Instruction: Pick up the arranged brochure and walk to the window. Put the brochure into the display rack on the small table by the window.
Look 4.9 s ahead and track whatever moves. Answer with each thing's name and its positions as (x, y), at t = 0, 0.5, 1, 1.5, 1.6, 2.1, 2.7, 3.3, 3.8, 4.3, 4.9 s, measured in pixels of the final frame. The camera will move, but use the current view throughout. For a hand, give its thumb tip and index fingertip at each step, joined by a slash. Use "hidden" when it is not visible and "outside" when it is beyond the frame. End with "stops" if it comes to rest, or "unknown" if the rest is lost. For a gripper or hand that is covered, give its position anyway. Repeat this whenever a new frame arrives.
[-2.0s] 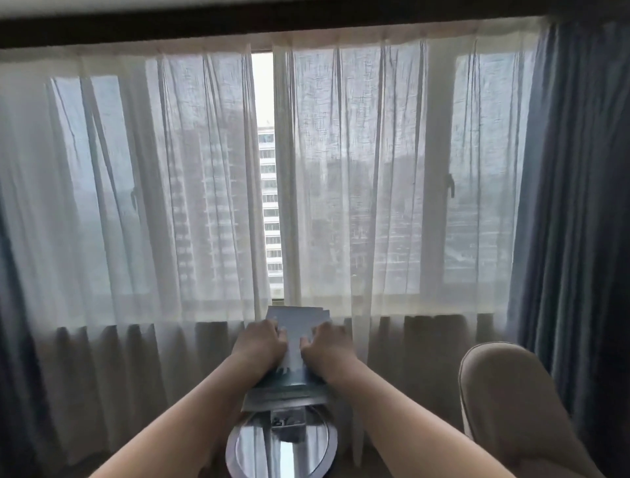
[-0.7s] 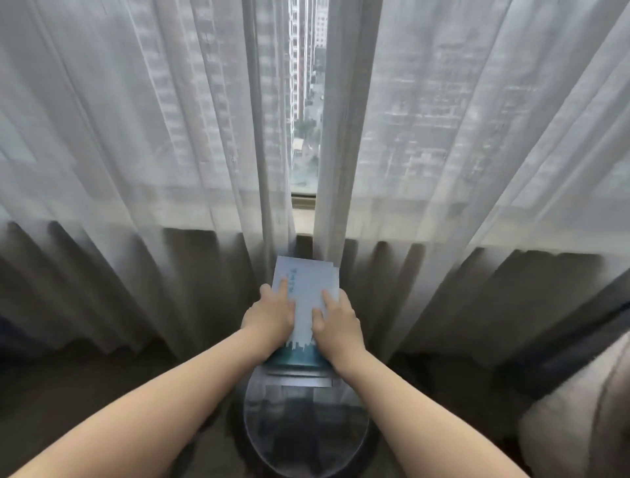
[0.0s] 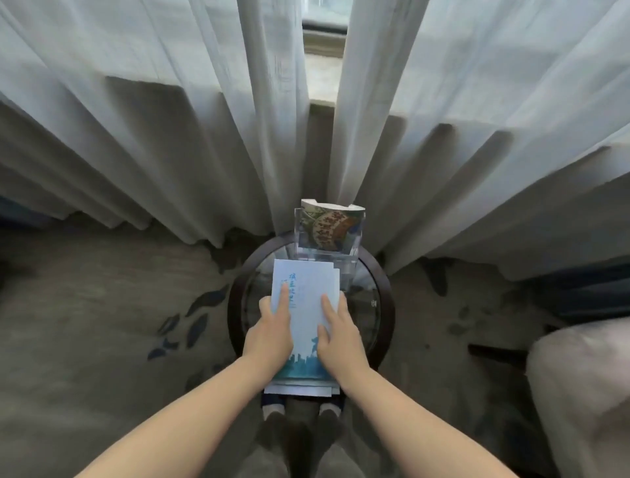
white brochures with teal skyline: (304, 318) (313, 344) (313, 339) (313, 338) (313, 338) (321, 328) (330, 322) (328, 317) (344, 230) (342, 237) (335, 246)
left hand: (291, 322)/(279, 279) (293, 352)/(294, 315) (301, 341)/(297, 315) (309, 348)/(303, 324) (310, 351)/(302, 325) (304, 334)/(298, 313) (317, 323)/(316, 311) (312, 312)/(315, 311) (318, 228)/(339, 208) (316, 238)/(333, 217) (313, 245)/(327, 224)
right hand: (320, 323)/(327, 291) (326, 363)/(327, 330) (328, 356)/(327, 327) (328, 359)/(327, 329) (328, 357)/(327, 330) (338, 334)/(356, 313) (344, 325)/(353, 302) (358, 329)/(343, 308) (369, 241)/(363, 219) (368, 241)/(359, 217) (360, 244)/(350, 228)

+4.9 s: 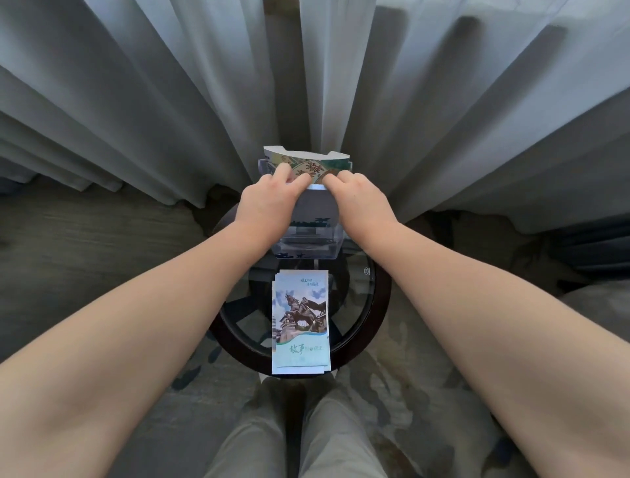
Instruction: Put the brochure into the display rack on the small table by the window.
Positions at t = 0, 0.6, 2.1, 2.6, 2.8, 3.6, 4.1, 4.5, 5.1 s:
white brochures with teal skyline: (314, 207) (307, 209) (309, 180) stops
brochures with horse statue picture: (301, 321) (301, 321) (300, 320) (303, 312) (303, 311) (302, 301) (293, 284) (291, 303) (292, 305)
left hand: (281, 208)/(298, 180) (276, 207)/(289, 173) (268, 307)/(271, 276) (282, 336)/(274, 304) (292, 333)/(280, 298) (289, 316)/(280, 302) (280, 306)/(273, 286) (276, 313)/(268, 280) (268, 307)/(277, 296)
right hand: (343, 205)/(329, 184) (334, 221)/(322, 169) (327, 328)/(322, 287) (326, 355)/(311, 315) (318, 358)/(310, 317) (302, 337)/(312, 288) (310, 302)/(304, 265) (311, 319)/(300, 300) (317, 318)/(302, 298)

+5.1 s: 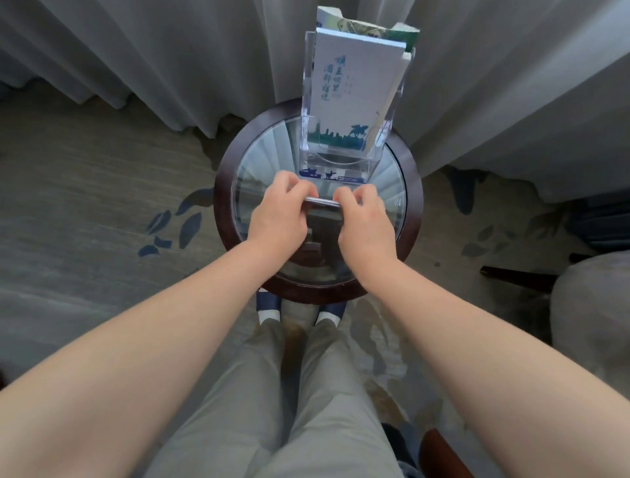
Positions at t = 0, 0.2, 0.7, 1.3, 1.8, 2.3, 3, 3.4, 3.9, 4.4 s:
brochures with horse statue picture: (323, 217) (324, 210) (334, 176) (365, 106) (361, 104) (360, 86) (353, 126) stops
left hand: (303, 208)/(313, 197) (302, 207)/(312, 185) (312, 161)/(325, 142) (335, 76)/(356, 62) (330, 76)/(349, 69) (333, 43)/(354, 34) (334, 111)/(348, 89) (318, 126)/(310, 73) (311, 174)/(302, 126) (313, 162)/(308, 111)
right hand: (354, 227)/(340, 203) (354, 221)/(339, 184) (358, 166)/(349, 147) (398, 94)/(386, 75) (391, 87)/(380, 72) (395, 55)/(381, 42) (377, 129)/(365, 94) (391, 144)/(411, 104) (375, 174)/(389, 124) (375, 167)/(392, 119)

